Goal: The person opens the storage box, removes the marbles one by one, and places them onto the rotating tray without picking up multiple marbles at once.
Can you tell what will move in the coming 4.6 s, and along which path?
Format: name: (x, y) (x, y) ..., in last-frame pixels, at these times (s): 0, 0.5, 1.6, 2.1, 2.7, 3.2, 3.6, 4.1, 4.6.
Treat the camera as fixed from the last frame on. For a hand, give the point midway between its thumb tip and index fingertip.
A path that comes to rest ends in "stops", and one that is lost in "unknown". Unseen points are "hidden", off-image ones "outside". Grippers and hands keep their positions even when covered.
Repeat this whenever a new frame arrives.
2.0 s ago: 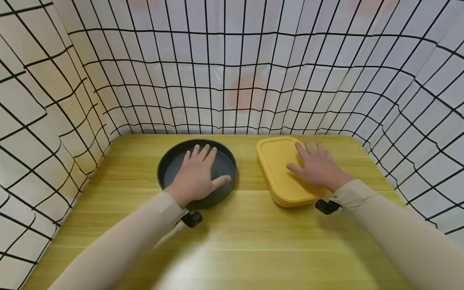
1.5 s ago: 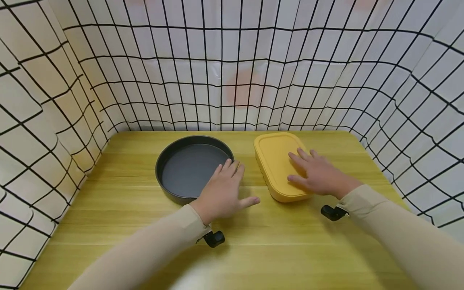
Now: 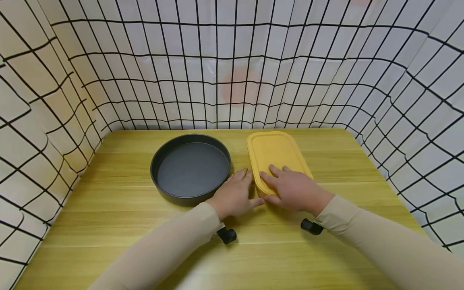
yellow box lid: (279, 162) (279, 162) (285, 147) (290, 136) (307, 153) (318, 155) (326, 157) (328, 161) (329, 166)
right hand: (270, 183) (270, 182) (288, 165) (304, 154) (324, 152) (345, 156) (358, 159) (364, 166) (366, 176)

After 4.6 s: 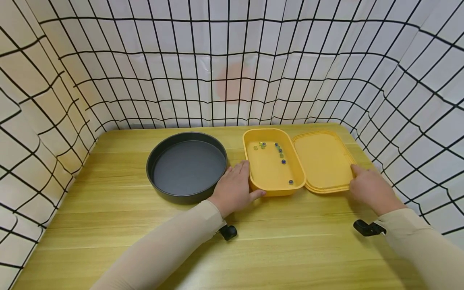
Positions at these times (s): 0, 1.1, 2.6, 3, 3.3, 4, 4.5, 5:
green glass marble: hidden hidden hidden hidden hidden (231, 141) (207, 148) (190, 176)
left hand: (265, 175) (202, 152) (171, 158) unknown

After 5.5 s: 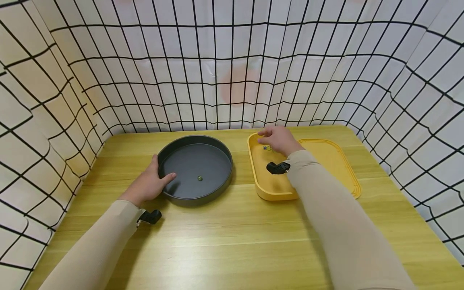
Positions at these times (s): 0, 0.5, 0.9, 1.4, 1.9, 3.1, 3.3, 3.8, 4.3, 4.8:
blue glass marble: hidden hidden hidden hidden hidden (208, 145) (201, 149) (196, 154) (189, 184) (189, 184)
right hand: (266, 137) (271, 144) (271, 146) (272, 149) (269, 145) (215, 147) (209, 151) (202, 155) (207, 150) (262, 134)

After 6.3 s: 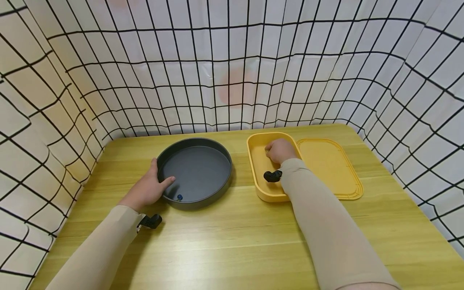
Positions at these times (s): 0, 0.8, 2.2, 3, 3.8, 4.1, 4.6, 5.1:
yellow-green glass marble: hidden hidden (193, 158) (198, 196) stops
right hand: (275, 151) (265, 139) (202, 157) (255, 134) (277, 146) (277, 148) (276, 150) (270, 143)

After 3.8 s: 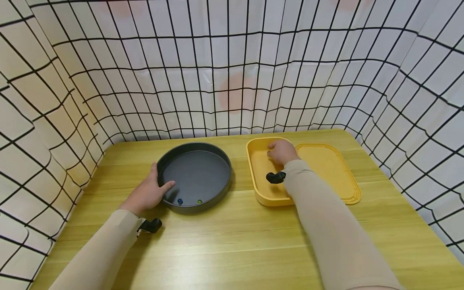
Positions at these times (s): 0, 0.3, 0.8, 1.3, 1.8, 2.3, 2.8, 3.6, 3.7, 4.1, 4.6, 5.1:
blue glass marble: hidden hidden hidden (263, 146) (234, 137) (203, 149) (180, 196) stops
right hand: (275, 150) (276, 152) (275, 154) (269, 147) (242, 138) (211, 151) (200, 160) (274, 146) (276, 148) (280, 151) (275, 155) (272, 157)

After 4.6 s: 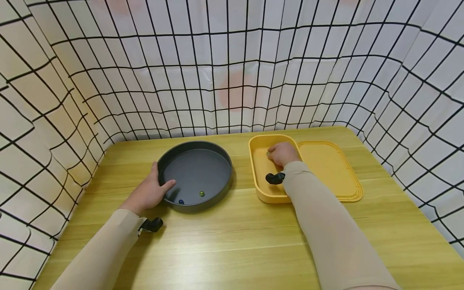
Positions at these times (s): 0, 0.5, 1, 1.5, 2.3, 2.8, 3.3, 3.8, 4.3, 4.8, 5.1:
pale green glass marble: hidden hidden (256, 142) (203, 157) (182, 193) hidden hidden hidden hidden hidden hidden
right hand: (276, 153) (273, 155) (262, 143) (214, 158) (271, 133) (308, 182) stops

